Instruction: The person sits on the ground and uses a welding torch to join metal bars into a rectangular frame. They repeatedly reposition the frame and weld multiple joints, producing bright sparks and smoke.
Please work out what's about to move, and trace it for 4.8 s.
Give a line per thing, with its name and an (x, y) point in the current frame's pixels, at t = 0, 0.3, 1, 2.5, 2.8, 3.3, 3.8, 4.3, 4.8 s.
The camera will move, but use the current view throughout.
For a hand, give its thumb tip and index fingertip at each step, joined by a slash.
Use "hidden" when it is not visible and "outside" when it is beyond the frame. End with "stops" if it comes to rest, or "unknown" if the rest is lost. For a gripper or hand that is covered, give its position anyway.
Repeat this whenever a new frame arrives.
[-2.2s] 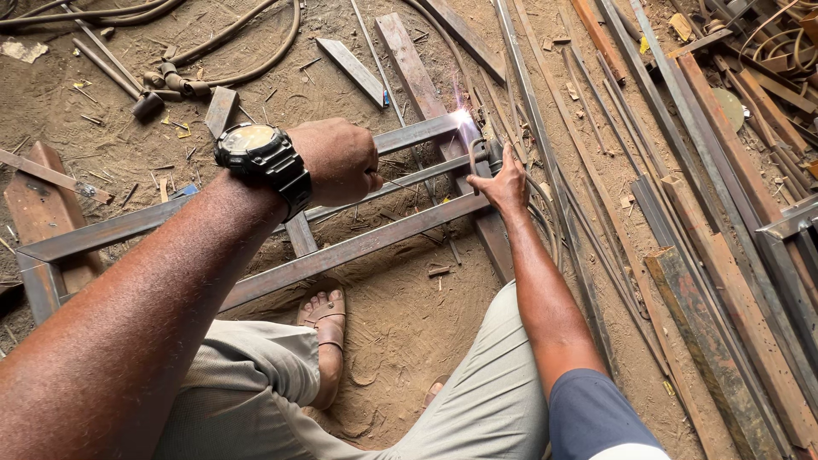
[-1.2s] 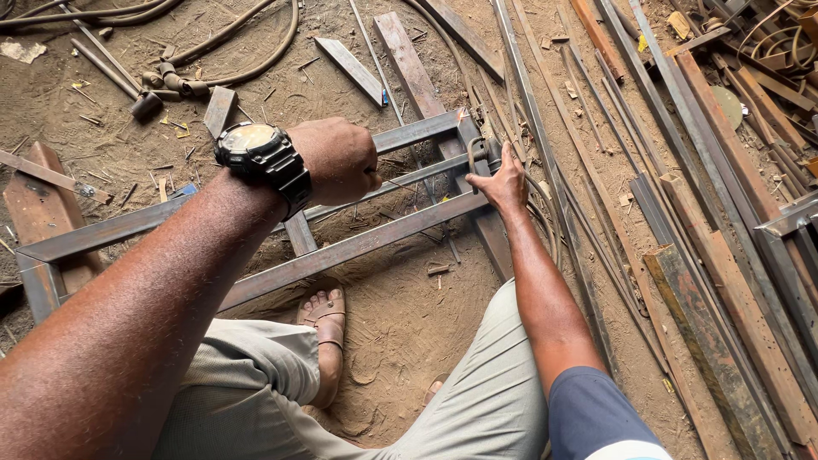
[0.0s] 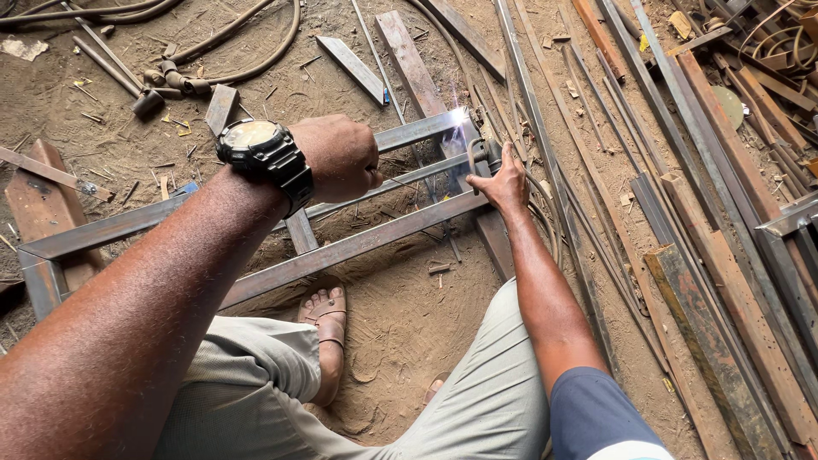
welding electrode holder: (486, 156) (485, 157) (485, 157) (484, 160) (484, 159) (491, 154) (506, 188) (508, 185) (501, 186)
right hand: (468, 180)/(513, 141) (468, 181)/(512, 140) (469, 182)/(513, 144) (468, 183)/(511, 144) (468, 185)/(511, 145) (472, 178)/(522, 140) (484, 212)/(514, 190) (485, 204)/(517, 187) (479, 205)/(526, 182)

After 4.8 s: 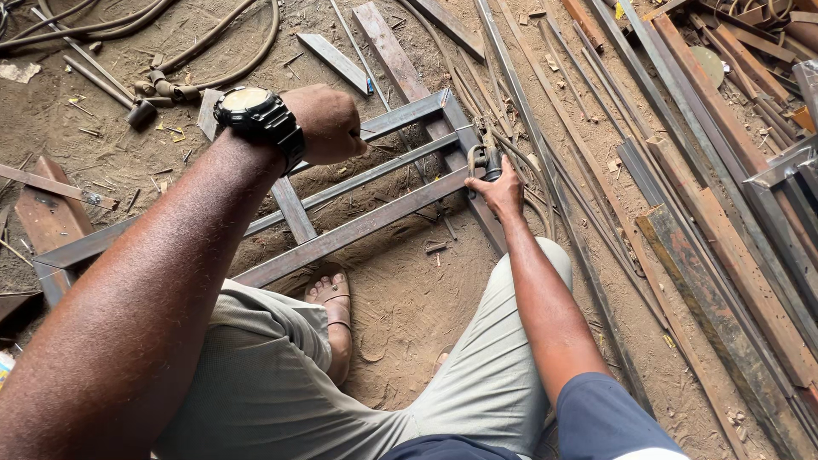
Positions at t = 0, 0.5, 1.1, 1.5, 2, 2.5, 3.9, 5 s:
right hand: (466, 182)/(510, 156) (469, 181)/(510, 157) (468, 181)/(510, 159) (473, 179)/(490, 170) (478, 175)/(490, 170) (474, 177)/(488, 169) (469, 176)/(503, 161) (468, 184)/(506, 165)

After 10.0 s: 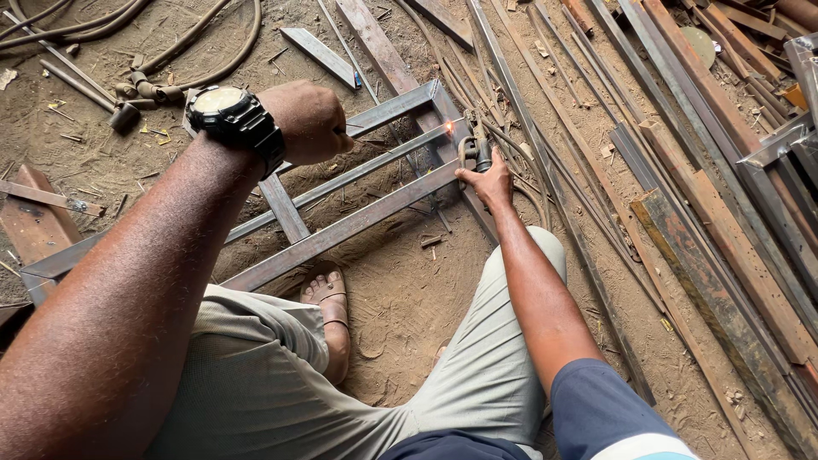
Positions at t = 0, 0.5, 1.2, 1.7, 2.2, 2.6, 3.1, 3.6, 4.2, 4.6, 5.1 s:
welding electrode holder: (477, 152) (474, 152) (475, 153) (477, 152) (475, 154) (476, 154) (513, 175) (508, 180) (496, 179) stops
left hand: (352, 144)/(332, 146) (351, 144)/(329, 147) (348, 145)/(327, 150) (353, 145)/(331, 145) (342, 140)/(318, 153) (351, 146)/(326, 150) (352, 145)/(337, 142) (331, 135)/(322, 128) (324, 131)/(312, 121) (327, 132)/(316, 122) (323, 133)/(320, 124)
right hand: (456, 174)/(500, 149) (455, 174)/(498, 148) (458, 171)/(497, 147) (456, 175)/(500, 148) (455, 174)/(497, 147) (459, 177)/(500, 147) (498, 195)/(534, 168) (491, 200)/(515, 183) (481, 198)/(514, 177) (480, 200)/(504, 186) (479, 201)/(516, 174)

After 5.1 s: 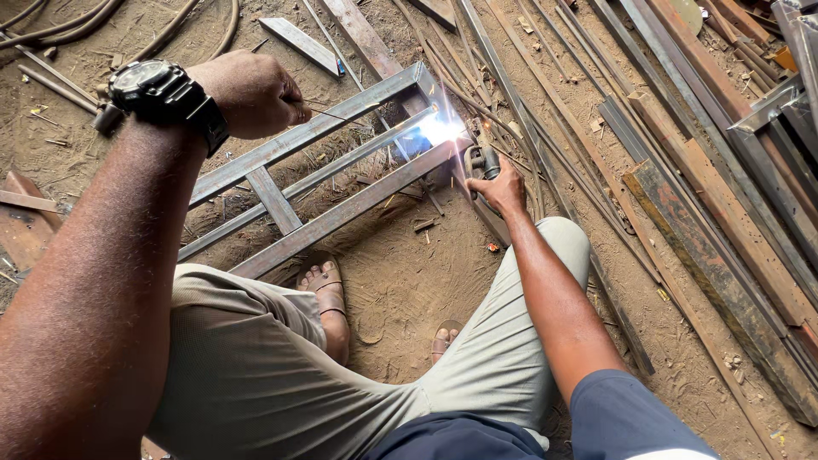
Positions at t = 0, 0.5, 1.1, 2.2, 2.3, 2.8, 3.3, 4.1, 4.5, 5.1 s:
right hand: (468, 182)/(504, 153) (468, 174)/(498, 154) (467, 180)/(495, 161) (468, 171)/(503, 151) (471, 175)/(492, 164) (466, 177)/(504, 153) (469, 179)/(494, 164) stops

